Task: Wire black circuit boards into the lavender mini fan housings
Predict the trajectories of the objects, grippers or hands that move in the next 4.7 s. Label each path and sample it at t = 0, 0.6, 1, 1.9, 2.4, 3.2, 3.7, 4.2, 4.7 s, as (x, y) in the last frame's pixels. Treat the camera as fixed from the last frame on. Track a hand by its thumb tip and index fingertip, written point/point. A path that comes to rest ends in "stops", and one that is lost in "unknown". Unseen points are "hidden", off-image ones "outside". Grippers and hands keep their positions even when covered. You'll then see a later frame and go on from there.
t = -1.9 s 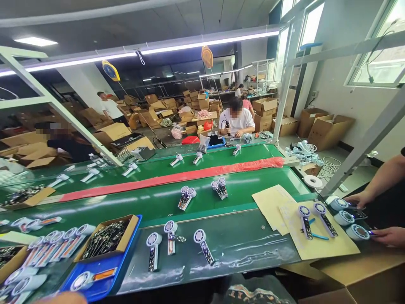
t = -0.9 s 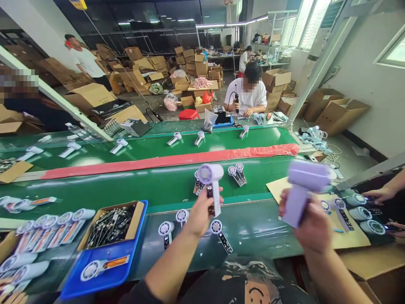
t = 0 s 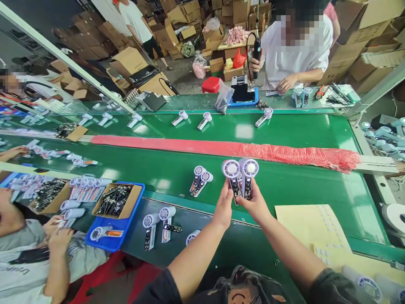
lavender mini fan with circuit board: (233, 177) (267, 151) stops
lavender mini fan with circuit board: (249, 176) (277, 151) (279, 154) stops
pair of lavender mini fans: (201, 180) (201, 180) (207, 179) (161, 268) (155, 252) (109, 291) stops
pair of lavender mini fans: (233, 192) (233, 192) (250, 181) (229, 246) (221, 253) (223, 256) stops
lavender mini fan with circuit board: (167, 222) (167, 222) (167, 222) (167, 222) (167, 222) (167, 222) (159, 220) (132, 220) (98, 284)
left hand: (232, 188)/(230, 176) (239, 198)/(238, 196) (210, 195)/(206, 184) (158, 290)/(160, 277) (170, 266)/(167, 248) (151, 241)/(150, 234) (140, 244)/(143, 236) (94, 269)/(108, 245) outside
right hand: (234, 199)/(241, 177) (267, 159)/(273, 152) (255, 184)/(260, 177) (229, 265)/(233, 253) (213, 276)/(221, 260) (145, 297)/(141, 288) (163, 299)/(154, 288) outside outside

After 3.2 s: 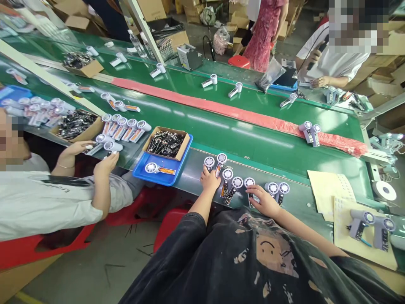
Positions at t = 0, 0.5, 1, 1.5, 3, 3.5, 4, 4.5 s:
lavender mini fan with circuit board: (221, 163) (222, 164) (235, 147) (265, 165) (252, 158) (251, 160) (259, 166) (292, 194)
left hand: (218, 176)/(215, 173) (217, 175)/(217, 170) (239, 163)/(233, 155) (281, 189)/(274, 170) (271, 187)/(255, 156) (272, 189)/(260, 161) (268, 186)/(270, 173) (216, 172)/(213, 168)
right hand: (250, 198)/(244, 193) (262, 201)/(255, 194) (279, 192)/(276, 181) (299, 191)/(301, 182) (275, 189)/(271, 169) (276, 194)/(275, 171) (271, 193)/(271, 171) (292, 211)/(286, 198)

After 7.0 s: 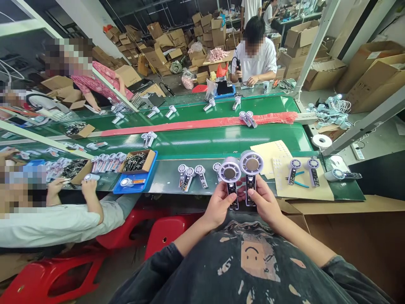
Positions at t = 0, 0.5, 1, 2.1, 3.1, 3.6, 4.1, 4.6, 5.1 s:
lavender mini fan with circuit board: (230, 178) (225, 173) (216, 170) (217, 173) (217, 175) (229, 175) (232, 189) (234, 188) (237, 187)
lavender mini fan with circuit board: (251, 172) (245, 167) (236, 166) (235, 170) (235, 170) (246, 171) (252, 191) stops
left hand: (236, 193)/(233, 180) (229, 191)/(229, 174) (221, 184)/(222, 174) (220, 186)/(222, 176) (221, 191)/(221, 179) (233, 190)/(230, 178) (234, 197)/(231, 194) (233, 194)/(230, 189) (236, 194)/(233, 190)
right hand: (248, 189)/(244, 172) (241, 182)/(239, 168) (231, 181)/(231, 166) (229, 182)/(230, 171) (230, 185)/(229, 174) (243, 185)/(242, 175) (252, 198)/(251, 195) (256, 196)/(257, 192) (256, 195)/(258, 191)

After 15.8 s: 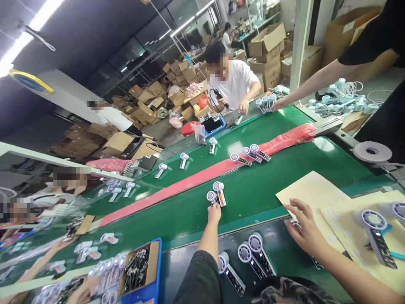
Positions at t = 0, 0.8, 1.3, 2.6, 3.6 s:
lavender mini fan with circuit board: (299, 231) (297, 234) (293, 240) stops
pair of lavender mini fans: (216, 194) (215, 197) (200, 299) outside outside
left hand: (220, 202)/(216, 201) (220, 205)/(219, 202) outside/(217, 266) outside outside
right hand: (289, 218)/(283, 207) (296, 259)/(286, 246) (214, 289)/(215, 267) outside outside

